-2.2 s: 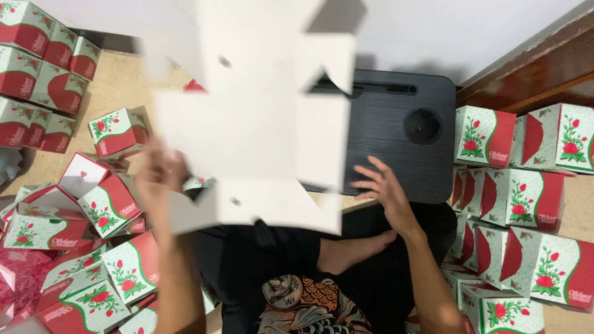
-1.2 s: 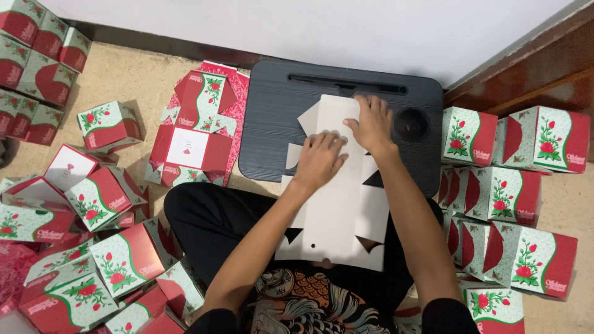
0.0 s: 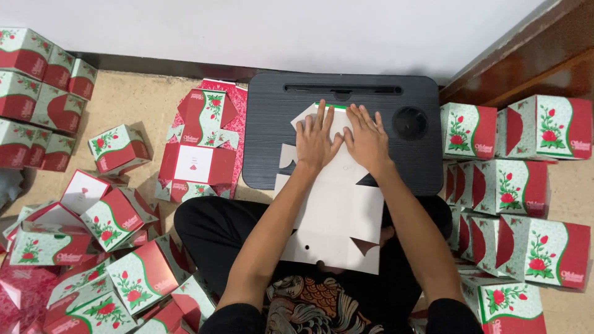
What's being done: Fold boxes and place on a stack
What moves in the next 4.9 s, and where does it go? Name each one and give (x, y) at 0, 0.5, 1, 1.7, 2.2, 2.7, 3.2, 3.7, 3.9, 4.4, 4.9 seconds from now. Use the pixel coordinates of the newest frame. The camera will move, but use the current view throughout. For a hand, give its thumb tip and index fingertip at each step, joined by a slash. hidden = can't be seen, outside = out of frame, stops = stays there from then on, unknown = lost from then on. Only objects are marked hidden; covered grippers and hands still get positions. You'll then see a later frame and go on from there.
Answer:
rose-printed cardboard box: (332, 187) (336, 181) (334, 183) (343, 182) (340, 152) stops
left hand: (339, 134)/(332, 107) (311, 124)/(290, 109) (323, 136)/(326, 124) (312, 123)/(295, 99) (294, 124)/(275, 118) (317, 139)/(315, 124) (332, 151)/(335, 128) (331, 154)/(339, 131) (331, 154)/(338, 130) (331, 155)/(334, 133) (300, 146)/(292, 136)
right hand: (345, 128)/(347, 108) (370, 134)/(385, 129) (338, 133)/(342, 128) (363, 124)/(373, 111) (365, 95)/(385, 78) (363, 126)/(367, 117) (339, 143)/(348, 125) (352, 140)/(354, 129) (349, 142)/(356, 128) (367, 136)/(374, 122) (345, 149)/(352, 128)

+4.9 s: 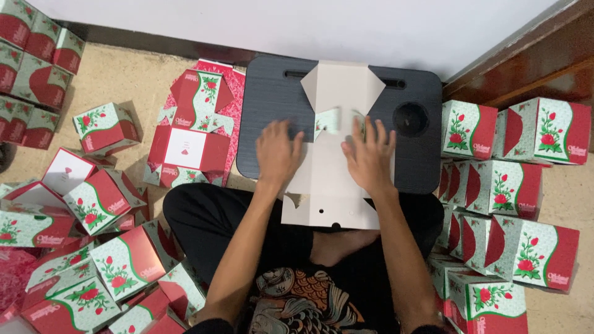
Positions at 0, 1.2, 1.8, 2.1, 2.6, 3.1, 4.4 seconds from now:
rose-printed cardboard box: (338, 147) (336, 129) (334, 136) (334, 134) (336, 129) (332, 124) (317, 140)
left hand: (301, 135)/(293, 125) (322, 175)/(333, 153) (259, 204)/(264, 196) (317, 221)/(315, 195) (303, 204)/(320, 183) (296, 178)/(281, 166) (274, 204)/(284, 202)
right hand: (346, 141)/(355, 121) (348, 167)/(366, 145) (400, 214)/(392, 204) (344, 215)/(349, 196) (341, 217)/(360, 177) (364, 186)/(366, 184) (355, 171)/(357, 160)

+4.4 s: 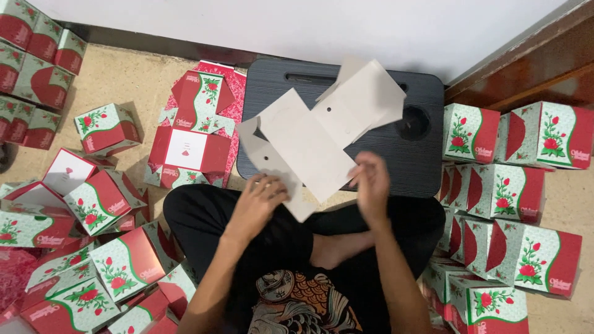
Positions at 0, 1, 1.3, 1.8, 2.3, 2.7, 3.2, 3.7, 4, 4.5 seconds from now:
rose-printed cardboard box: (320, 137) (346, 120) (347, 119) (350, 124) (357, 129) (358, 130) (354, 122) (357, 125) (350, 124) (335, 124)
left hand: (277, 201)/(287, 199) (319, 139)/(330, 127) (321, 143)/(332, 129) (324, 151)/(329, 128) (333, 161)/(337, 136) (329, 161)/(328, 155) (328, 157)/(331, 151) (331, 159)/(332, 150) (282, 159)/(297, 151) (304, 158)/(300, 160)
right hand: (358, 168)/(360, 156) (356, 148)/(358, 127) (353, 151)/(349, 131) (353, 155)/(348, 137) (352, 157)/(355, 151) (346, 162)/(345, 158) (349, 153)/(345, 141) (350, 163)/(342, 150) (361, 163)/(348, 143) (339, 161)/(326, 152)

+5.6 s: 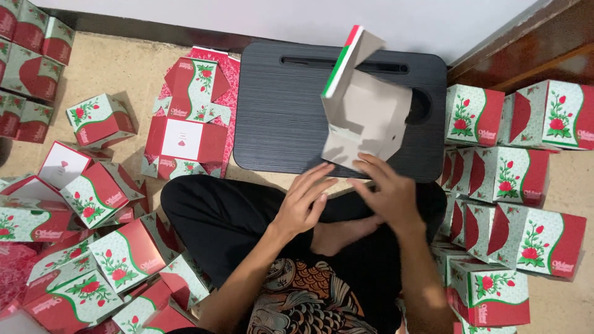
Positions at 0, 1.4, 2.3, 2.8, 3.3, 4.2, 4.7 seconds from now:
rose-printed cardboard box: (364, 111) (340, 106) (343, 105) (345, 106) (356, 108) (365, 122) (342, 118)
left hand: (329, 195)/(340, 175) (338, 153)/(340, 147) (349, 141)/(348, 131) (339, 140)/(354, 132) (342, 145)/(349, 144) (313, 158)/(323, 147) (315, 147)/(308, 142)
right hand: (351, 177)/(356, 159) (402, 166)/(393, 153) (368, 146)/(370, 136) (366, 142)/(369, 135) (366, 142)/(366, 139) (356, 153)/(357, 154) (340, 154)/(342, 155)

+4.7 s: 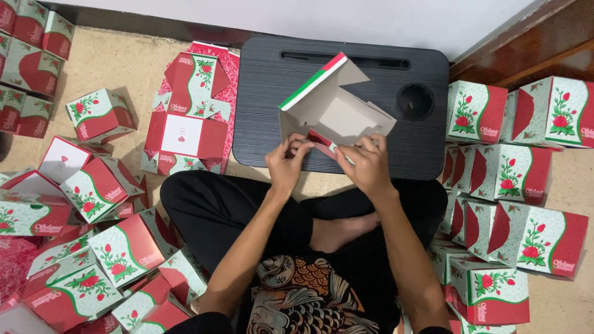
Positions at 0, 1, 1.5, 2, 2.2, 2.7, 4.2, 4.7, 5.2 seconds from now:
rose-printed cardboard box: (340, 113) (348, 110) (351, 120) (334, 123) (335, 120) (340, 121) outside stops
rose-printed flat cardboard box blank: (188, 118) (188, 118) (188, 118) (188, 118) (188, 118) (188, 118) (196, 123) (194, 128) (189, 98)
left hand: (313, 143)/(306, 138) (309, 136)/(314, 118) (314, 138)/(316, 109) (314, 145)/(299, 126) (317, 153)/(311, 133) (320, 147)/(315, 138) (231, 159)/(201, 138) (230, 160)/(214, 141) (142, 132)/(138, 112)
right hand: (338, 150)/(339, 151) (356, 148)/(356, 138) (378, 120)/(397, 94) (361, 154)/(357, 127) (356, 153)/(359, 129) (360, 150)/(360, 137) outside outside (388, 158)/(373, 154)

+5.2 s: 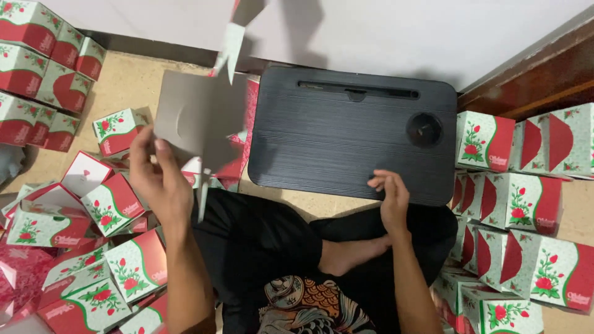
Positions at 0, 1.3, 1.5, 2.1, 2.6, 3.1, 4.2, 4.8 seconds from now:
rose-printed flat cardboard box blank: (206, 116) (345, 174) (345, 175) (345, 178) (351, 165) (343, 161) (353, 151) (350, 142)
left hand: (163, 146)/(161, 127) (351, 158)/(350, 140) (350, 159)/(351, 130) (354, 162)/(340, 102) (332, 123)/(298, 98) (341, 124)/(335, 104) (321, 129)/(308, 112) (349, 148)/(350, 125)
right hand: (391, 177)/(376, 172) (364, 116)/(370, 83) (359, 113)/(360, 89) (371, 114)/(375, 105) (391, 113)/(400, 108) (346, 113)/(356, 102) (395, 112)/(400, 118) (355, 139)/(357, 128)

